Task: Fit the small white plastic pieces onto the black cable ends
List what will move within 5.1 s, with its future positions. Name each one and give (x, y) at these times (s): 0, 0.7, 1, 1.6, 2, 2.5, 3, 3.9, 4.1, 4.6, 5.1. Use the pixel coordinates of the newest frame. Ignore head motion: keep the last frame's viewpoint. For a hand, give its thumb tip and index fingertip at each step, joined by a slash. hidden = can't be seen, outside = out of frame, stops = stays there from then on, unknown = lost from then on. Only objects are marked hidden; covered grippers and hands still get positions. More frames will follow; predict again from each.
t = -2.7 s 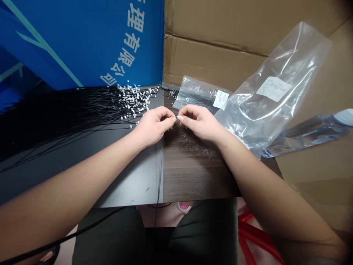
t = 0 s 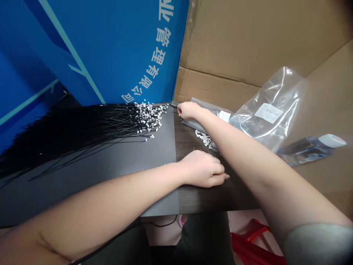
thin black cable: hidden hidden (256, 121) (217, 166) (216, 169) (210, 166) (206, 166) (211, 173) (191, 175) (196, 190) (195, 189)
left hand: (229, 178)/(211, 178) (224, 172)/(207, 174) (195, 129)/(188, 136) (207, 132)/(204, 138) (212, 137)/(208, 140) (207, 130)/(200, 135) (203, 131)/(197, 139) (203, 124)/(201, 128) (195, 112)/(195, 117) (203, 139)/(199, 142) (203, 141)/(197, 145)

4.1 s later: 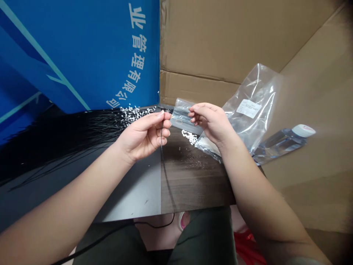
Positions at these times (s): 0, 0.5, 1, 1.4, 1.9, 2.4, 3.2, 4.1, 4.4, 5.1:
thin black cable: (166, 175) (177, 190) (176, 189) (176, 190) (177, 193) (177, 194) (177, 195) (177, 195) (180, 186) (194, 180)
left hand: (167, 114)/(168, 118) (182, 139)/(181, 142) (183, 141)/(180, 145) (183, 143)/(180, 148) (180, 134)/(178, 137) (180, 134)/(177, 137) (180, 134)/(176, 137) (180, 134)/(177, 137) (173, 128)/(171, 131) (185, 136)/(184, 135)
right hand: (193, 108)/(192, 111) (177, 124)/(177, 127) (175, 126)/(177, 127) (174, 125)/(178, 127) (173, 127)/(176, 129) (172, 127)/(176, 128) (172, 127)/(175, 128) (171, 129)/(176, 131) (182, 124)/(186, 127) (194, 118)/(194, 119)

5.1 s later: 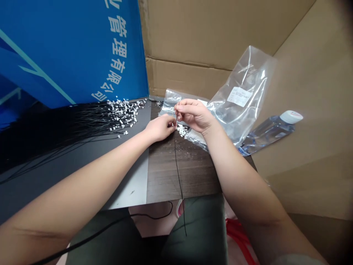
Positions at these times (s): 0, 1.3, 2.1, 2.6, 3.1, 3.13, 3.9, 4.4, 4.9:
thin black cable: (178, 171) (171, 180) (172, 182) (172, 182) (173, 182) (173, 182) (172, 181) stops
left hand: (175, 128)/(174, 128) (158, 122)/(152, 120) (157, 126)/(154, 121) (156, 124)/(151, 119) (158, 124)/(152, 120) (158, 124)/(152, 121) (156, 123)/(153, 121) (156, 123)/(154, 126) (155, 125)/(153, 127)
right hand: (176, 108)/(178, 110) (157, 121)/(161, 122) (157, 122)/(158, 125) stops

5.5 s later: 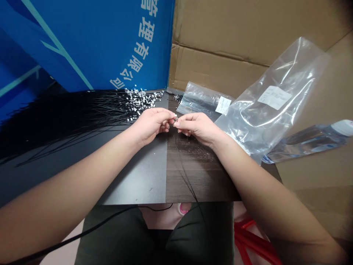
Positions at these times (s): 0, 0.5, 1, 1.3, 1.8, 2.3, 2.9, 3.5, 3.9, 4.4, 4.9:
thin black cable: (188, 180) (186, 181) (185, 182) (185, 183) (185, 183) (184, 182) (181, 181) stops
right hand: (174, 125)/(177, 128) (173, 126)/(181, 132) (173, 127)/(182, 131) (174, 127)/(185, 130) (174, 127)/(186, 129) (175, 124)/(184, 126) (176, 123)/(184, 126) (173, 123)/(179, 126) stops

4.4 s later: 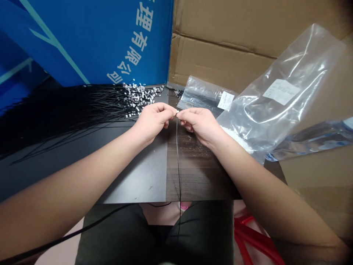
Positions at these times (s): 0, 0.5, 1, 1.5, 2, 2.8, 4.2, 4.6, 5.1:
thin black cable: (179, 179) (179, 179) (179, 179) (182, 180) (183, 180) (187, 182) (194, 182) (194, 181) (191, 177)
left hand: (175, 116)/(176, 115) (175, 115)/(176, 115) (175, 115)/(176, 115) (179, 117)/(173, 122) (178, 117)/(171, 123) (177, 118)/(173, 124) (177, 117)/(173, 123) (177, 117)/(173, 123) (177, 115)/(170, 119)

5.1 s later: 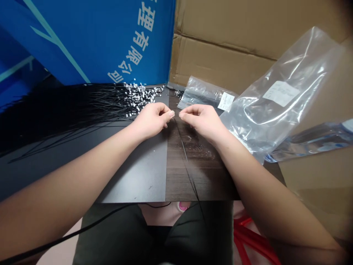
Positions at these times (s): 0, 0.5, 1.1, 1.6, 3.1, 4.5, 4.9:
thin black cable: (191, 177) (192, 182) (178, 178) (166, 173) (163, 175) (163, 176) (153, 173)
right hand: (180, 117)/(180, 118) (177, 116)/(174, 117) (183, 109)/(181, 112) (180, 110)/(180, 117) (181, 115)/(183, 118) stops

